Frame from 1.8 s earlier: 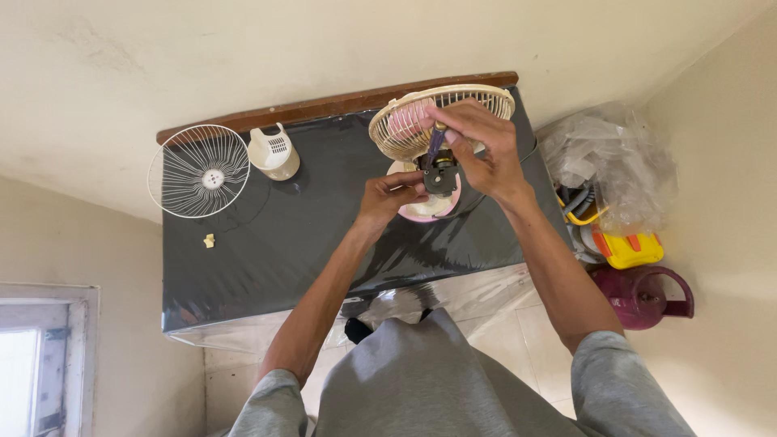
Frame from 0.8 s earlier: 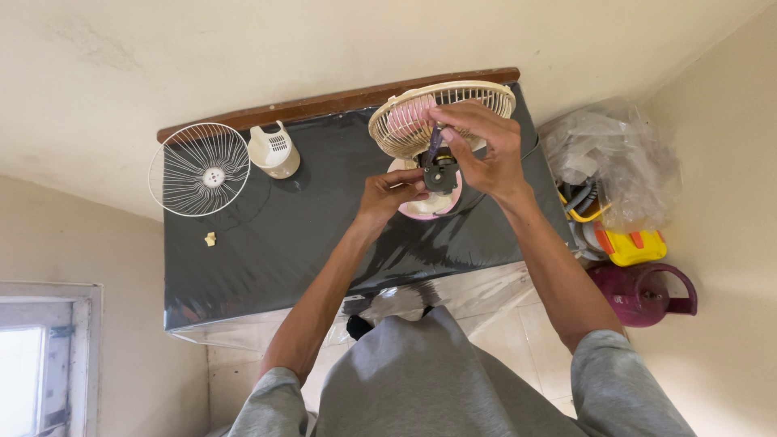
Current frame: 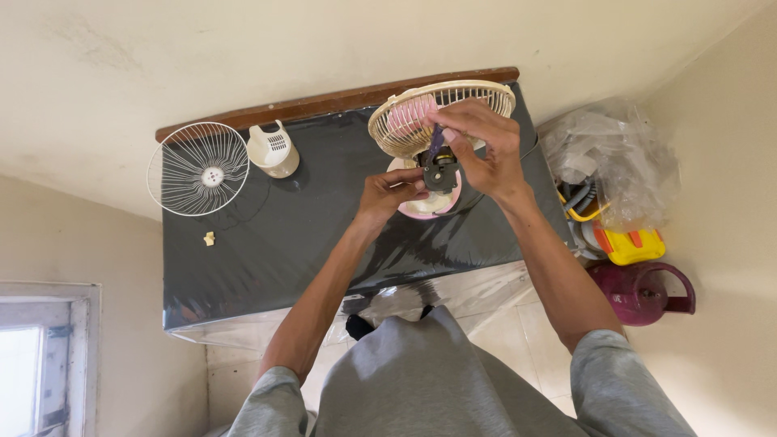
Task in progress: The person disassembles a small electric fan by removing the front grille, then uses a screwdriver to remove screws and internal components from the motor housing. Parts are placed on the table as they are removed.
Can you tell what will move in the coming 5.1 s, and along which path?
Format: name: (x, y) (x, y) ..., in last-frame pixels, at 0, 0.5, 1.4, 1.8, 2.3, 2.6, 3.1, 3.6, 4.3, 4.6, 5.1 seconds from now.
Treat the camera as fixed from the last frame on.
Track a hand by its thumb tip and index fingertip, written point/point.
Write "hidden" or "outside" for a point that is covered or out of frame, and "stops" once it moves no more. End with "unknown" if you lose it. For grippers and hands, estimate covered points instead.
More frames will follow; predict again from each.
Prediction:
purple-handled screwdriver: (433, 144) (437, 141) (434, 142) (434, 142) (436, 146) (437, 146) (450, 144) (463, 175) (397, 204) (354, 218) (338, 211)
small metal screw: hidden hidden hidden hidden hidden (428, 170) (424, 171) (390, 198) (328, 223) (295, 238) (242, 241)
left hand: (419, 184)/(423, 172) (419, 184)/(423, 171) (418, 181)/(422, 170) (417, 174)/(423, 163) (423, 176)/(425, 167) (425, 175)/(427, 166) (420, 178)/(421, 166) (388, 205)/(388, 197) (334, 226)/(332, 214) (308, 241)/(301, 231) (258, 245)/(255, 239)
right hand: (442, 131)/(431, 111) (449, 130)/(439, 109) (440, 133)/(436, 117) (446, 133)/(442, 114) (435, 137)/(444, 116) (447, 137)/(444, 118) (462, 138)/(468, 115) (491, 164)/(497, 148) (416, 216)/(428, 213) (373, 227)/(384, 235) (348, 229)/(337, 207)

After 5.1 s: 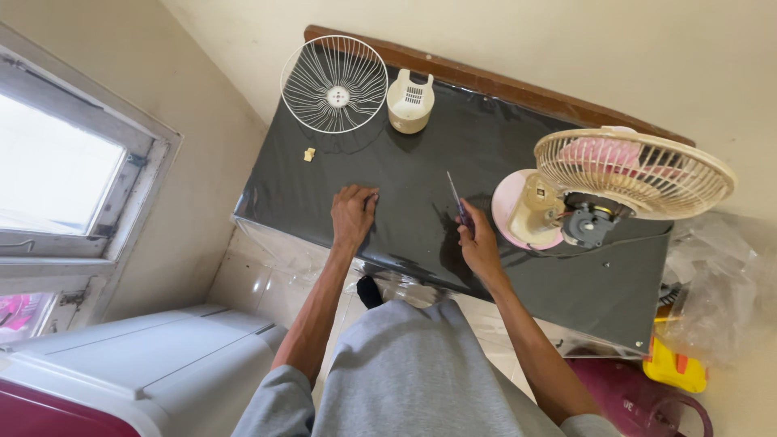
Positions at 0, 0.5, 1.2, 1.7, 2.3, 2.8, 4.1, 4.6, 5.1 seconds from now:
purple-handled screwdriver: (461, 206) (453, 197) (457, 197) (466, 198) (491, 211) (553, 256) (676, 305) (676, 304) (672, 298)
small metal screw: (378, 193) (364, 171) (351, 152) (339, 150) (350, 159) (359, 167) stops
left hand: (375, 197)/(375, 190) (362, 171)/(361, 162) (353, 157)/(349, 145) (341, 152)/(336, 143) (359, 167)/(347, 153) (489, 210)/(491, 193) (616, 261)/(629, 232) stops
right hand: (461, 228)/(462, 203) (448, 209)/(455, 198) (453, 210)/(459, 198) (462, 212)/(468, 201) (486, 223)/(495, 208) (543, 269)/(552, 248) (675, 311)/(683, 286) (673, 308)/(678, 283) (665, 301)/(668, 279)

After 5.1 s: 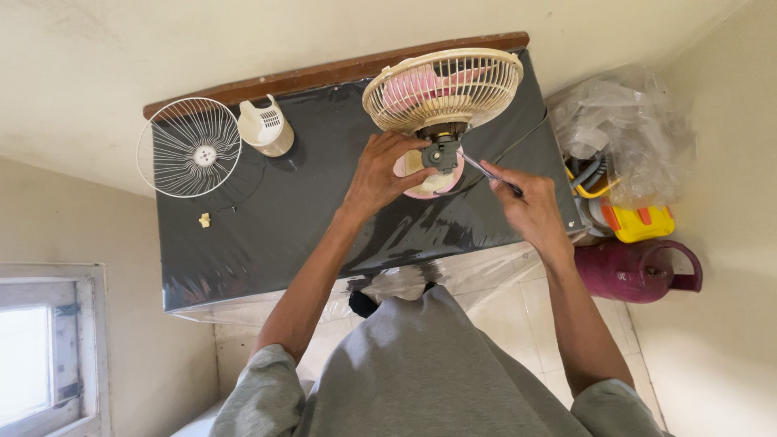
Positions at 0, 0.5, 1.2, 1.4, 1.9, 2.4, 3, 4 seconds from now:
purple-handled screwdriver: (495, 177) (494, 173) (495, 170) (496, 169) (497, 166) (489, 159) (484, 155) (483, 155)
right hand: (492, 182)/(484, 162) (499, 179)/(486, 160) (496, 175)/(485, 158) (499, 175)/(486, 158) (498, 172)/(486, 157) (488, 164)/(485, 154) (485, 158)/(487, 155) (493, 160)/(485, 155)

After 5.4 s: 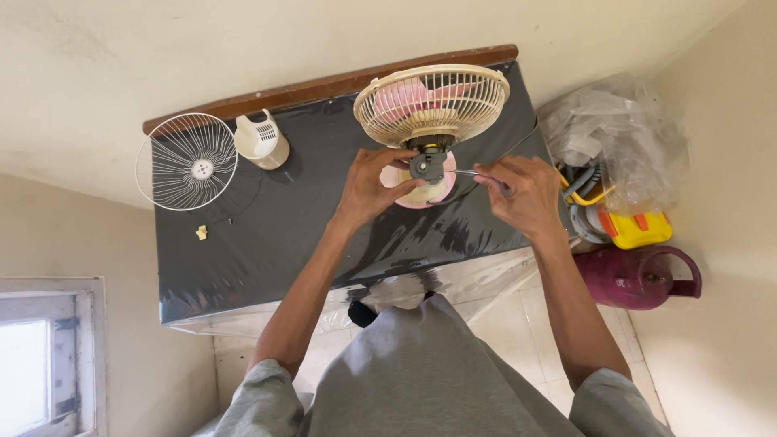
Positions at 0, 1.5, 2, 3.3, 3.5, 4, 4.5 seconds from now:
purple-handled screwdriver: (480, 175) (475, 179) (477, 179) (477, 186) (477, 177) (476, 175) (414, 174)
dark gray gearbox cover: (427, 168) (427, 168) (427, 168) (429, 166) (430, 164) (429, 161) (355, 165)
left hand: (421, 186)/(415, 154) (421, 186)/(414, 154) (421, 186)/(414, 155) (423, 186)/(416, 155) (423, 185)/(415, 152) (423, 184)/(414, 144) (356, 189)/(334, 148)
right hand: (477, 179)/(479, 171) (470, 177)/(471, 176) (470, 183)/(471, 177) (463, 184)/(466, 178) (470, 177)/(467, 171) (448, 176)/(451, 161) (383, 176)/(388, 160)

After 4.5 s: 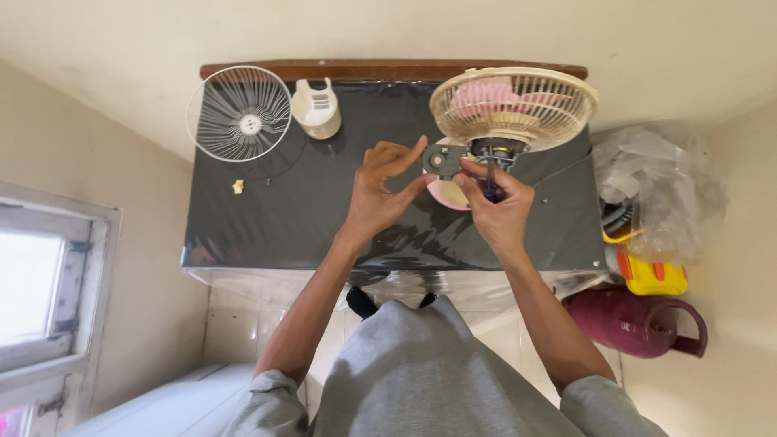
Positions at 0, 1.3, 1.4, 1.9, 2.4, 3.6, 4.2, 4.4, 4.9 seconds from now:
purple-handled screwdriver: (490, 182) (328, 156) (325, 153) (314, 140) (311, 138) (357, 158) (431, 202) (445, 210) (509, 203)
dark gray gearbox cover: (443, 160) (318, 155) (318, 153) (312, 145) (311, 148) stops
left hand: (434, 184)/(425, 139) (287, 157)/(277, 140) (285, 153)/(275, 138) (278, 140)/(267, 124) (279, 139)/(269, 125) (290, 157)/(283, 144) (363, 182)/(360, 172) (372, 191)/(371, 182) (425, 176)/(423, 167)
right hand: (460, 177)/(466, 162) (312, 156)/(318, 153) (310, 153)/(315, 146) (300, 139)/(307, 138) (298, 139)/(304, 136) (347, 160)/(351, 159) (428, 205)/(432, 197) (444, 214)/(444, 199) (506, 205)/(507, 193)

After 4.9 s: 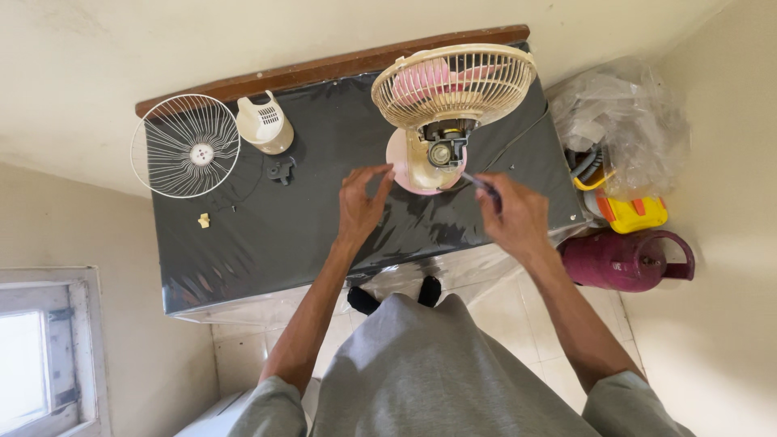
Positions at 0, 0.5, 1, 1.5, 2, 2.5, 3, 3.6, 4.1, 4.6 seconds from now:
purple-handled screwdriver: (482, 186) (478, 163) (472, 156) (466, 151) (470, 147) (471, 145) (479, 145) (470, 150) (475, 150) (479, 148)
left hand: (392, 176)/(389, 167) (425, 155)/(428, 150) (428, 160)/(432, 157) stops
right hand: (479, 188)/(478, 176) (495, 171)/(486, 164) (496, 174)/(481, 158) (490, 164)/(484, 155) (496, 157)/(476, 143) (498, 149)/(478, 143) (511, 147)/(489, 140) (480, 160)/(484, 154) (503, 150)/(483, 148) (503, 147)/(482, 146)

